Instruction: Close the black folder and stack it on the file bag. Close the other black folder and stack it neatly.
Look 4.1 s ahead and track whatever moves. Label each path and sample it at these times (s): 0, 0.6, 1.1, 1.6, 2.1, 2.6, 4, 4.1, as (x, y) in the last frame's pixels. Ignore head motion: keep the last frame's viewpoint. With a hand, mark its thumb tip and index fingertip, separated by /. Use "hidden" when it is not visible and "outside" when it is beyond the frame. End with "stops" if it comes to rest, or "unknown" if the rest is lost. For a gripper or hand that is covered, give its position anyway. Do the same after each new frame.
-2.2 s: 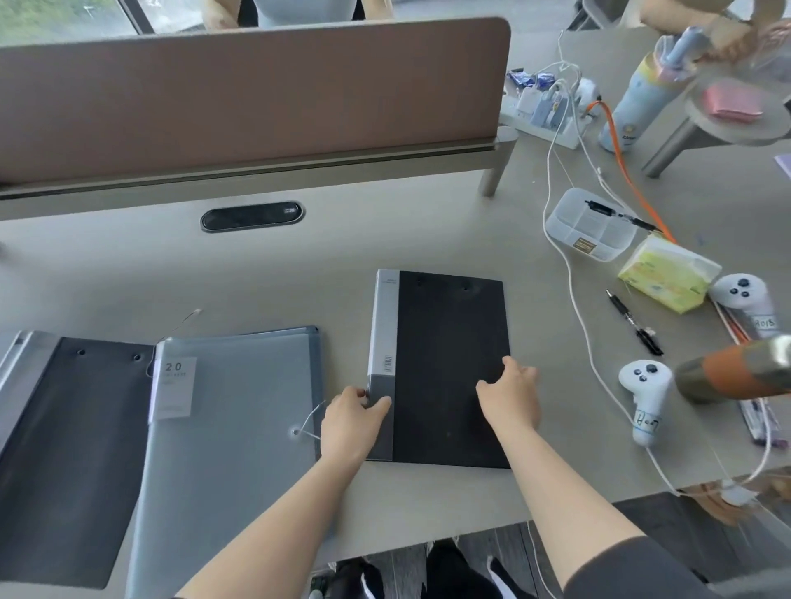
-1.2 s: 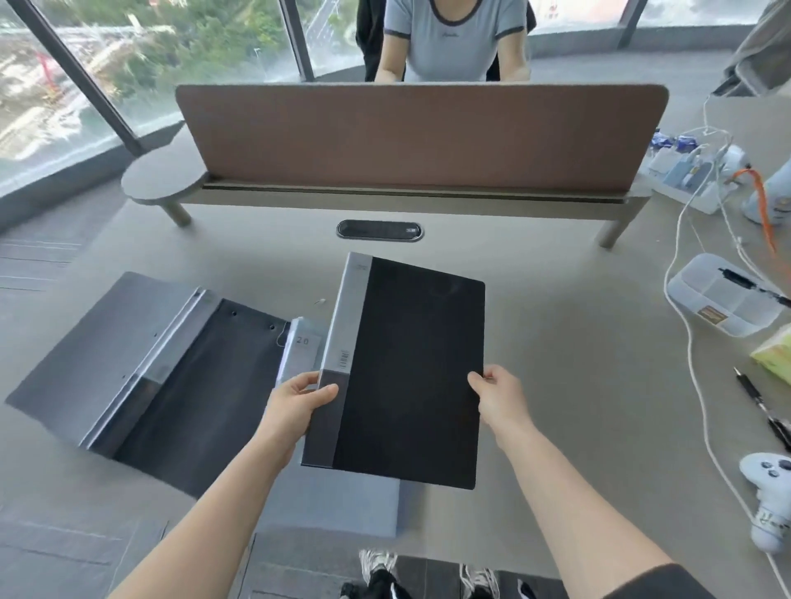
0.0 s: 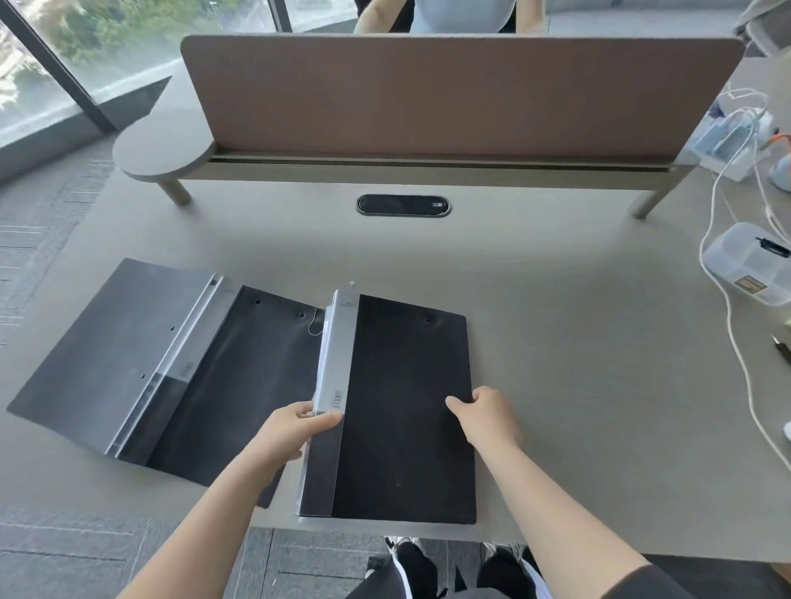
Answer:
black folder with grey spine: (393, 405) (397, 405) (480, 390) (523, 377) (524, 376) (531, 364) stops
translucent blue-grey file bag: (323, 361) (324, 362) (402, 361) (442, 353) (440, 349) (449, 379) stops
black folder with grey spine: (216, 383) (216, 383) (216, 383) (216, 383) (216, 383) (216, 383) (250, 395) (251, 396)
left hand: (342, 415)/(331, 412) (341, 407)/(338, 411) (432, 391)/(414, 396) (478, 376)/(461, 390) (475, 366)/(435, 357) (379, 389)/(369, 385) (195, 363)/(178, 335) (194, 365)/(178, 336)
right hand: (454, 400)/(469, 411) (464, 403)/(468, 411) (544, 380)/(549, 391) (583, 364)/(592, 373) (594, 352)/(600, 363) (461, 337)/(479, 353) (322, 353)/(331, 345) (317, 355)/(324, 349)

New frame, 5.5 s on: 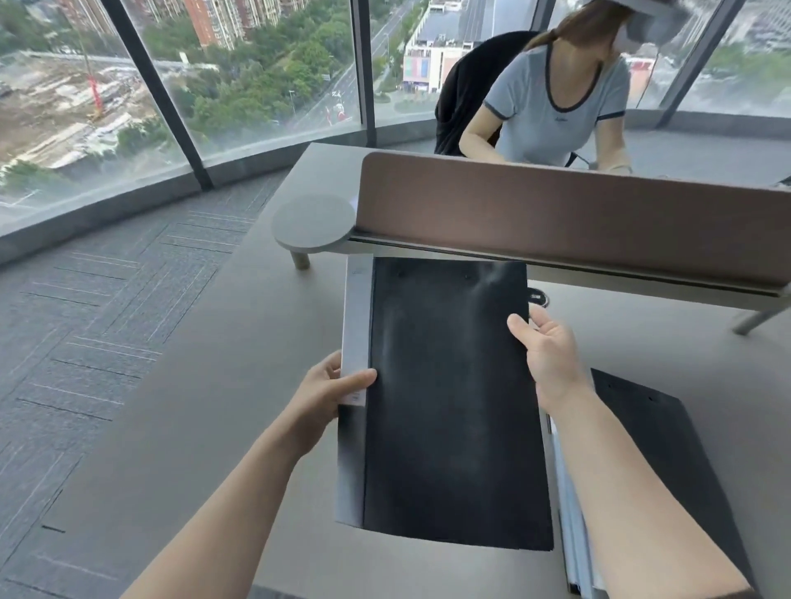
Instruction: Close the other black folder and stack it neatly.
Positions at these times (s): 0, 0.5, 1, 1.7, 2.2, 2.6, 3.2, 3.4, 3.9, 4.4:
black folder with grey spine: (442, 401) (447, 465) (444, 468) (411, 460) (365, 472) (354, 460) (360, 459) (366, 463) stops
left hand: (376, 379)/(378, 362) (397, 436)/(394, 429) (400, 442)/(381, 423) (391, 385)/(396, 388) (284, 402)/(303, 390) (257, 413)/(245, 368) (326, 464)/(338, 424) (350, 487)/(364, 428) (354, 491)/(371, 425) (356, 491)/(371, 425)
right hand: (504, 313)/(496, 302) (505, 393)/(521, 407) (496, 408)/(510, 424) (416, 358)/(400, 362) (334, 425)/(325, 407) (377, 453)/(386, 476) (367, 462)/(370, 478) (380, 471)/(379, 486) (394, 476)/(396, 488) (384, 470)/(400, 486)

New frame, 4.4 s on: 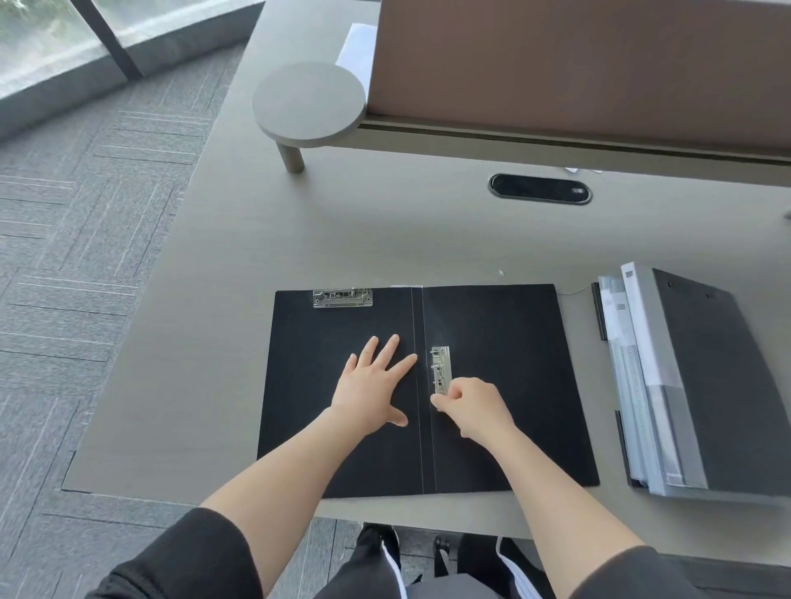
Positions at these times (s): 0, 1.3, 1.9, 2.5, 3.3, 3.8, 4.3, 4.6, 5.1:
black folder with grey spine: (421, 389) (430, 392) (545, 404) (513, 391) (497, 387) (495, 384) (704, 366) (761, 389) (727, 391)
left hand: (406, 417)/(413, 349) (305, 320)/(305, 337) (594, 337)/(569, 324) (534, 364)/(525, 341) (465, 367)/(424, 329) (445, 331)/(433, 347) (620, 309)/(619, 317) (689, 344)/(689, 350) (681, 352)/(666, 354)
right hand: (436, 394)/(457, 409) (511, 366)/(502, 375) (626, 303)/(595, 317) (582, 367)/(584, 365) (568, 385)/(570, 383) (576, 362)/(577, 350) (789, 315)/outside outside (769, 368)/(768, 355)

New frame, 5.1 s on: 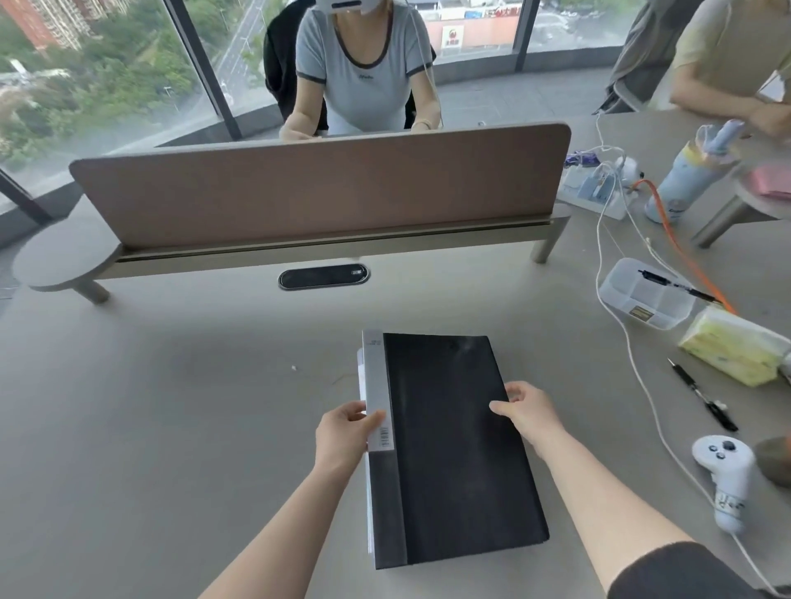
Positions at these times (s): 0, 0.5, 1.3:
translucent blue-grey file bag: (363, 389) (357, 388) (264, 386)
black folder with grey spine: (447, 442) (442, 440) (343, 438)
left hand: (383, 416)/(380, 419) (377, 408)/(377, 406) (283, 404)/(285, 405)
right hand: (493, 409)/(498, 396) (487, 414)/(495, 408) (405, 418)/(415, 410)

